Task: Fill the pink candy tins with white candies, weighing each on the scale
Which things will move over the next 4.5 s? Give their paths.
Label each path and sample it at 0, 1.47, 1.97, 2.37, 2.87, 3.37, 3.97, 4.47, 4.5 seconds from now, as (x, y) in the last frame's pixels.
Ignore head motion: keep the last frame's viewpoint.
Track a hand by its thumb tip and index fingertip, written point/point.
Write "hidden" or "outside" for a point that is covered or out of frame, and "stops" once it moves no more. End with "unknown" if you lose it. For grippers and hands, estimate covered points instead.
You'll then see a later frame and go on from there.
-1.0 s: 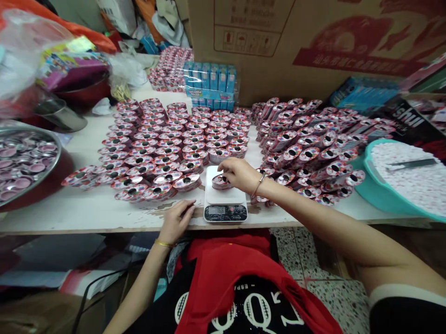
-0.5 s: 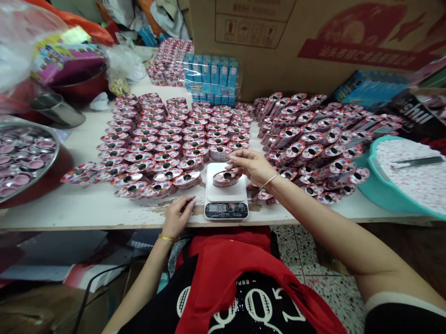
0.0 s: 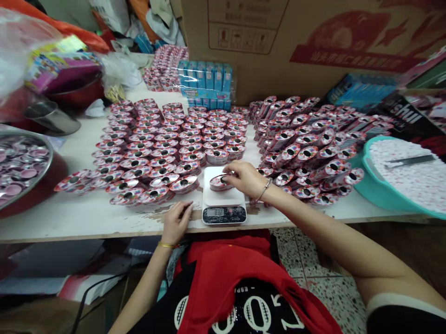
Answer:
pink oval candy tin: (221, 183) (221, 183) (221, 183) (221, 183) (221, 183) (221, 183) (221, 183) (245, 153) (248, 152)
left hand: (192, 207)/(194, 204) (197, 208)/(196, 204) (196, 209)/(196, 205) (194, 210)/(194, 205) (194, 210)/(195, 206) (195, 210)/(195, 206) (195, 210)/(195, 202) (247, 160)/(251, 147) (249, 157)/(253, 144)

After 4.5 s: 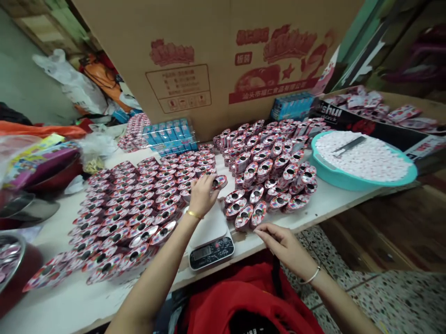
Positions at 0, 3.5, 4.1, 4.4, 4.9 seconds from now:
pink oval candy tin: (235, 196) (205, 218) (200, 220) stops
left hand: (218, 189)/(218, 177) (204, 231)/(203, 218) (189, 258)/(188, 247) (182, 260)/(182, 252) (182, 258)/(183, 253)

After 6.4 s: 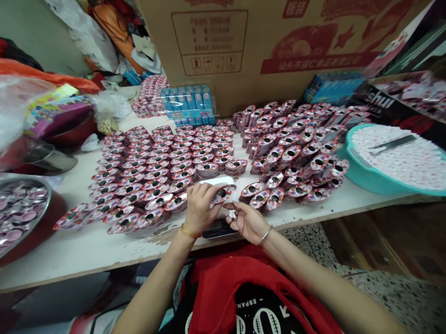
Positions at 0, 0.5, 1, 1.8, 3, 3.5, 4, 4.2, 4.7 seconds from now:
pink oval candy tin: (222, 194) (214, 194) (209, 202) (182, 215) (175, 215) stops
pink oval candy tin: (252, 189) (252, 189) (252, 189) (252, 189) (216, 191) stops
handful of white candies: (232, 214) (221, 213) (224, 215) (234, 215) hidden (251, 241) (253, 234) (246, 206) hidden
left hand: (221, 198)/(220, 187) (212, 206)/(217, 197) (211, 206)/(207, 195) (188, 220)/(183, 207) (216, 198)/(213, 176) (217, 206)/(217, 191) (189, 232)/(190, 226) (188, 232)/(187, 227) (187, 231)/(186, 226)
right hand: (232, 202)/(227, 205) (224, 200)/(220, 200) (223, 205)/(221, 205) (229, 205)/(226, 199) (252, 233)/(247, 229) (248, 234)/(244, 231) (244, 234)/(243, 235) (234, 210)/(233, 207) (217, 191)/(212, 190)

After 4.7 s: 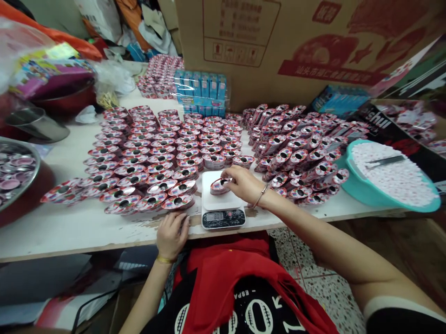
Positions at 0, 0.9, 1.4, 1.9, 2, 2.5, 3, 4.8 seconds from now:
pink oval candy tin: (221, 186) (221, 186) (221, 186) (221, 186) (221, 186) (221, 186) (221, 186) (241, 140)
left hand: (188, 219)/(187, 215) (189, 219)/(188, 215) (190, 216)/(188, 212) (190, 217)/(189, 214) (190, 217)/(189, 214) (189, 219)/(188, 215) (189, 219)/(188, 216) (250, 140)/(247, 133)
right hand: (226, 183)/(222, 181) (366, 159)/(370, 161) unknown

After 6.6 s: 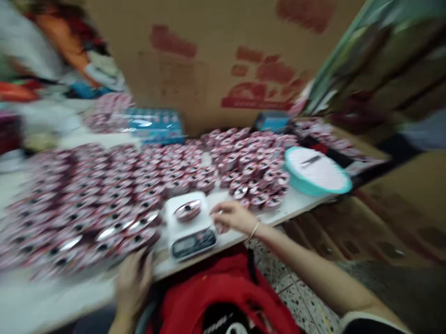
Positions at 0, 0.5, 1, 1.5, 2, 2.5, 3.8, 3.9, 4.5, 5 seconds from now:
pink oval candy tin: (187, 211) (187, 211) (187, 211) (187, 211) (187, 214) (187, 214) outside outside outside outside
pink oval candy tin: (226, 214) (226, 214) (226, 214) (226, 214) (226, 214) (226, 214) (226, 214) (226, 214) (218, 204) (187, 210)
left hand: (152, 257)/(151, 246) (148, 264)/(148, 257) (149, 263)/(148, 256) (149, 265)/(148, 256) (191, 219)/(185, 198) (158, 215)/(156, 207) outside unknown
right hand: (207, 220)/(208, 220) (183, 210)/(186, 211) (180, 211)/(185, 214) (198, 211)/(201, 218) (219, 241)/(219, 247) (224, 239)/(224, 245) (220, 237)/(221, 245) (221, 236)/(221, 243) (226, 233)/(224, 241) (225, 236)/(224, 243)

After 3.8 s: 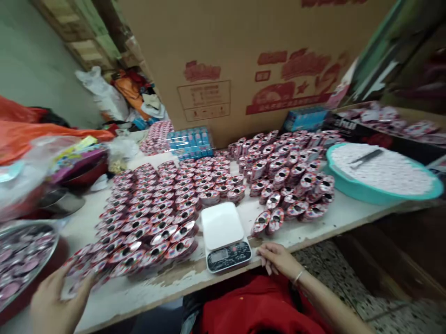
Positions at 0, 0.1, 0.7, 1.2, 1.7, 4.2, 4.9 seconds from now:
pink oval candy tin: (86, 276) (88, 276) (96, 274) stops
pink oval candy tin: (261, 223) (261, 223) (254, 210) (223, 216) stops
right hand: (258, 247)/(259, 254) (258, 246)/(259, 252) (264, 243)/(262, 250) (263, 246)/(262, 252) (245, 224)/(246, 229) (361, 148)/(354, 153) (218, 212)/(215, 214)

